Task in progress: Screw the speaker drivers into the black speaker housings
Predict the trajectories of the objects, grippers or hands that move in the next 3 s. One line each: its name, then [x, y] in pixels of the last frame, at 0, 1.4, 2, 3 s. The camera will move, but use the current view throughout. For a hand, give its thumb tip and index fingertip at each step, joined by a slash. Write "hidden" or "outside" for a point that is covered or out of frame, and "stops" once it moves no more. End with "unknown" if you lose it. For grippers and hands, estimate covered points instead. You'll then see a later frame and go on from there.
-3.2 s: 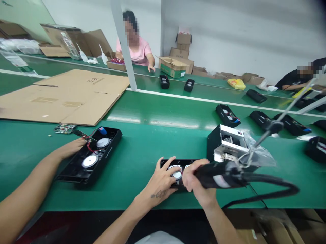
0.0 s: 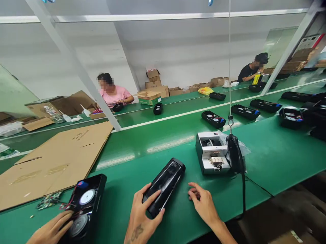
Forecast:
black speaker housing with two drivers: [164, 187] [155, 184] [167, 186] [157, 183]
black electric screwdriver: [234, 153] [234, 153] hidden [189, 172]
left hand: [160, 207]/[156, 191] [139, 195]/[147, 190] [152, 195]/[153, 186] [142, 199]/[145, 188]
right hand: [188, 190]/[185, 185] [206, 185]/[210, 179] unknown

